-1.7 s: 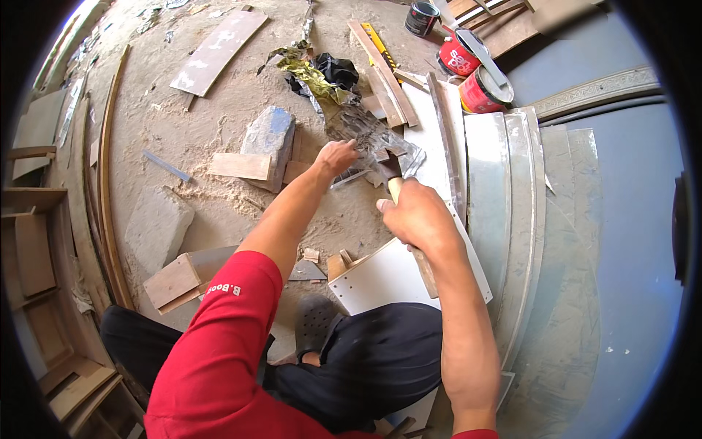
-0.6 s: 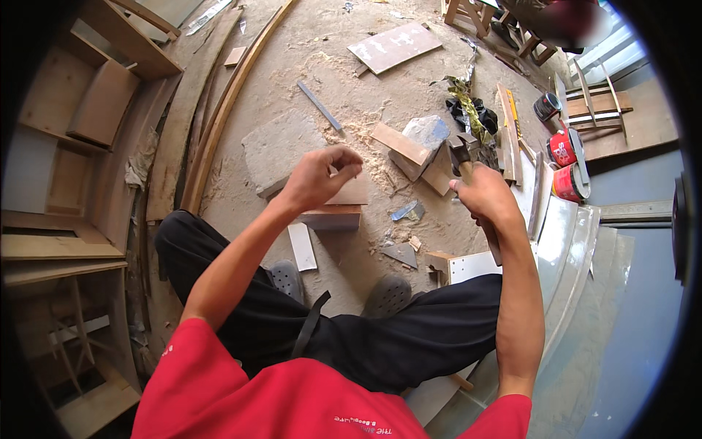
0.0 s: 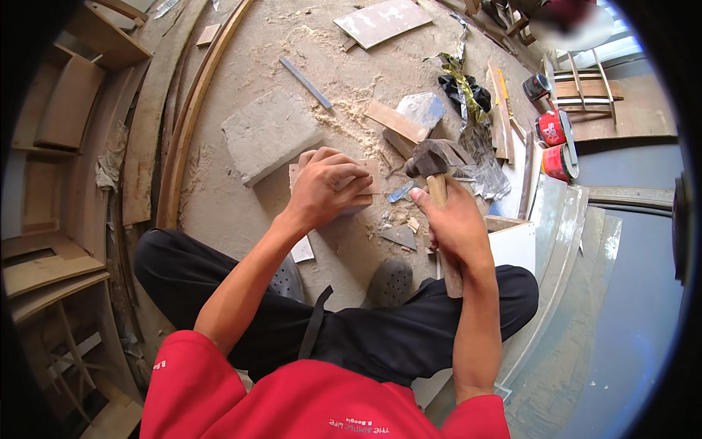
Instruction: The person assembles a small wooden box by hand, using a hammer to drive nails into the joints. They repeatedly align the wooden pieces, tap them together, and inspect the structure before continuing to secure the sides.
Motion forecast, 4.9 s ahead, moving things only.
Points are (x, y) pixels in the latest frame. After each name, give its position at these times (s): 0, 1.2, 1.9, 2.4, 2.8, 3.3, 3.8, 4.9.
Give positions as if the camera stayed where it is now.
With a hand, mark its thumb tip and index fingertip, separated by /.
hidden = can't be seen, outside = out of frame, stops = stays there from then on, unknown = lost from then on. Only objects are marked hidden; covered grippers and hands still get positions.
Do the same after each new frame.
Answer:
claw hammer with wooden handle: (437, 191) (431, 199) (426, 206) (423, 205) (409, 214) (408, 212) (414, 208) (411, 195)
left hand: (365, 184)/(363, 178) (365, 195)/(363, 183) (369, 200)/(367, 185) (369, 200)/(368, 185) (372, 200)/(371, 184) (371, 201)/(372, 186) (347, 159)/(348, 152) (352, 162)/(336, 175)
right hand: (414, 191)/(427, 197) (411, 200)/(425, 200) (397, 208)/(409, 203) (396, 209)/(406, 206) (388, 221)/(396, 197) (388, 218)/(396, 199) (396, 214)/(403, 184) (398, 210)/(405, 181)

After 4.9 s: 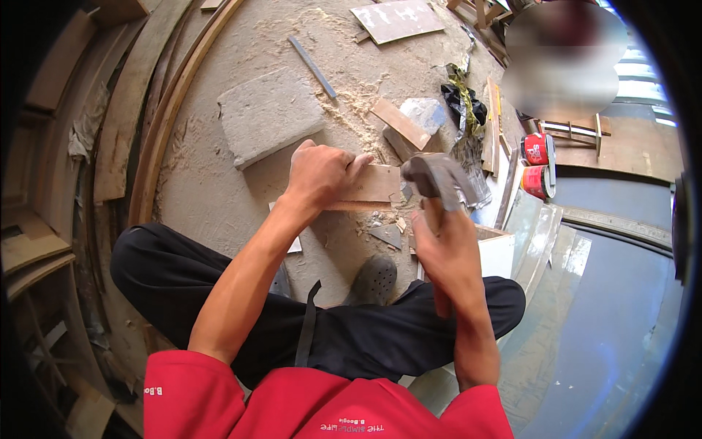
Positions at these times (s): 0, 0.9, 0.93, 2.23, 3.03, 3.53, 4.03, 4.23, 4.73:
claw hammer with wooden handle: (432, 204) (431, 185) (428, 183) (418, 220) (440, 226) (413, 218) (421, 219) (436, 219) (489, 198)
left hand: (367, 161)/(346, 171) (376, 160)/(349, 171) (376, 160)/(349, 172) (366, 159)/(339, 171) (372, 158)/(345, 169) (371, 159)/(348, 163) (371, 157)/(344, 163) (370, 154)/(340, 166) (340, 124)/(334, 137)
right hand: (419, 218)/(427, 189) (424, 212)/(430, 186) (422, 215)/(429, 193) (404, 233)/(415, 210) (419, 235)/(421, 219) (405, 226)/(407, 221) (407, 224)/(412, 219) (415, 218)/(419, 216) (473, 205)/(480, 190)

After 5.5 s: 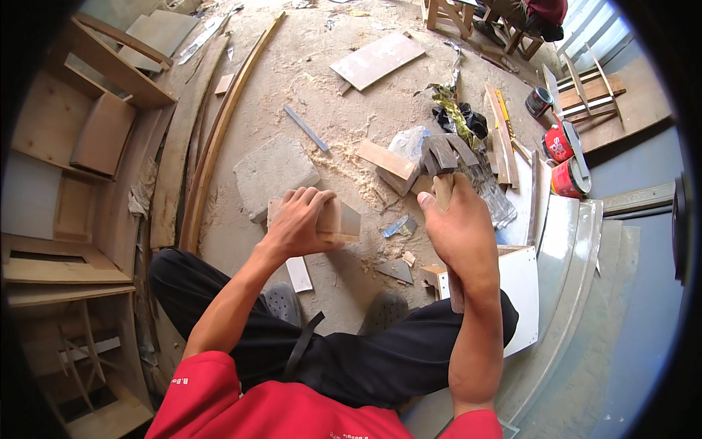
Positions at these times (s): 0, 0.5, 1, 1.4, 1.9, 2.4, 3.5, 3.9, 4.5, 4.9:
claw hammer with wooden handle: (443, 188) (446, 180) (425, 216) (440, 202) (462, 194) (448, 201) (455, 202) (450, 215) (458, 226) (450, 220)
small wooden box: (325, 222) (323, 196) (300, 194) (336, 156) (345, 152) (333, 168) (345, 167) (350, 166) (363, 182) (355, 173)
left hand: (341, 244)/(332, 192) (278, 239)/(247, 160) (258, 256)/(219, 187) (283, 203)/(247, 161) (249, 157)/(285, 160) (245, 152)/(286, 152) (274, 176)/(261, 144) (277, 207)/(244, 150) (280, 245)/(244, 168) (279, 235)/(243, 164)
right hand: (427, 195)/(445, 190) (425, 179)/(442, 180) (416, 157)/(412, 173) (442, 161)/(440, 162) (461, 177)/(469, 166) (452, 174)/(450, 174) (447, 178)/(459, 172) (453, 176)/(460, 169) (494, 173)/(481, 156) (478, 166)/(467, 150)

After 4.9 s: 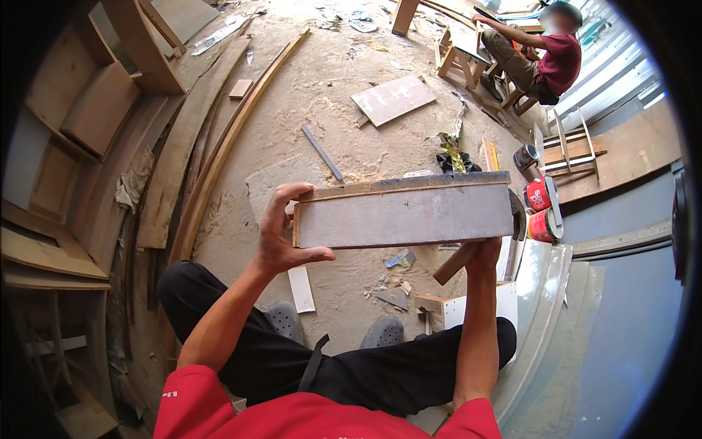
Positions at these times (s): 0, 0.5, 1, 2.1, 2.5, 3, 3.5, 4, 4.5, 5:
claw hammer with wooden handle: (461, 258) (456, 253) (474, 237) (510, 247) (523, 259) (506, 233) (516, 245) (425, 222) (453, 231) (454, 223)
small wooden box: (403, 212) (406, 209) (401, 214) (403, 219) (404, 223) (397, 216) (396, 214) (372, 220) (329, 189) (336, 174)
left hand: (336, 260)/(308, 185) (342, 256)/(340, 188) (356, 251)/(364, 205) (348, 236)/(355, 222) (349, 239)/(351, 227) (346, 232)/(353, 215) (338, 231)/(343, 221) (351, 241)/(347, 188) (274, 187)/(270, 167) (308, 185)/(293, 160)
right hand: (490, 217)/(481, 203) (483, 211)/(484, 207) (471, 216)/(482, 213) (464, 244)/(491, 244) (455, 256)/(490, 253) (477, 242)/(494, 239) (466, 245)/(490, 245) (401, 217)/(416, 218) (447, 203)/(451, 206) (443, 198)/(442, 202)

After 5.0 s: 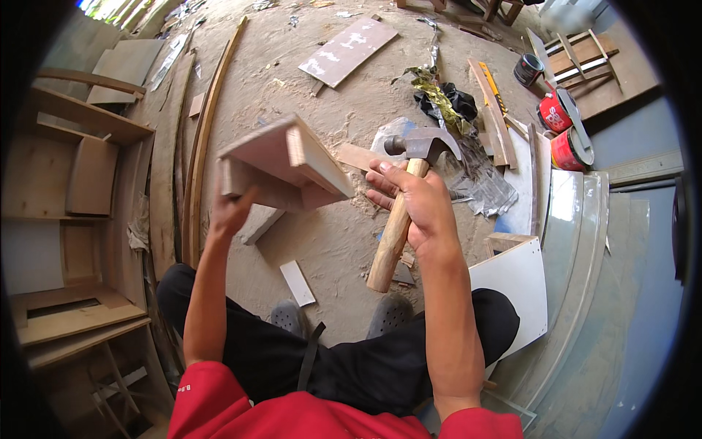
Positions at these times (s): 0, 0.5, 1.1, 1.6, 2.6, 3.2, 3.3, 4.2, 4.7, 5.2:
claw hammer with wooden handle: (408, 192) (396, 200) (375, 213) (372, 224) (364, 227) (370, 225) (372, 226) (371, 226) (368, 228) (375, 225)
small wooden box: (283, 165) (307, 206) (315, 206) (316, 214) (310, 214) (313, 218) (314, 217) (311, 224) stops
small white rectangular panel: (297, 283) (297, 283) (297, 283) (297, 283) (264, 261) (293, 220) (294, 220) (299, 216) (306, 216) (309, 211)
left hand: (253, 189)/(236, 168) (287, 217)/(264, 187) (304, 229)/(298, 213) (297, 253)/(274, 249) (239, 242)/(240, 225) (264, 213)/(265, 200) (267, 212)/(266, 199) (269, 216)/(270, 199) (274, 217)/(278, 199) (278, 212)/(279, 200)
right hand: (383, 165)/(387, 168) (365, 192)/(374, 194) (345, 207)/(356, 203) (344, 221)/(352, 218) (336, 222)/(343, 221) (344, 221)/(348, 217) (346, 222)/(350, 219) (347, 222)/(355, 220) (343, 224)/(354, 225) (351, 212)/(359, 217)

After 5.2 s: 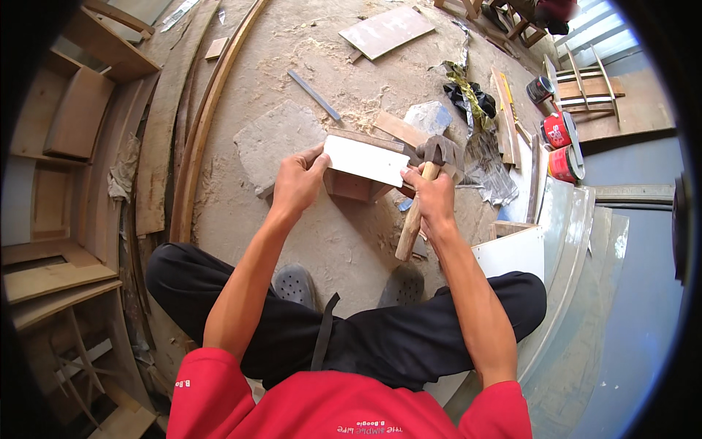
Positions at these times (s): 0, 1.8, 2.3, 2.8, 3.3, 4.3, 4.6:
claw hammer with wooden handle: (424, 187) (427, 191) (425, 188) (424, 184) (418, 179) (433, 186) (409, 214)
small white rectangular panel: (366, 160) (367, 168) (363, 172) (372, 170) (376, 165) (382, 164) (381, 165)
left hand: (327, 158)/(324, 148) (319, 165)/(321, 155) (323, 167)/(319, 164) (353, 168)/(347, 134) (365, 189)/(369, 145) (375, 189)/(372, 147) (373, 184)/(370, 147)
right hand: (403, 171)/(408, 177) (406, 170)/(418, 173) (403, 171)/(414, 174) (400, 169)/(410, 173) (394, 164)/(402, 175) (414, 174)/(417, 186) (407, 227)/(412, 225)

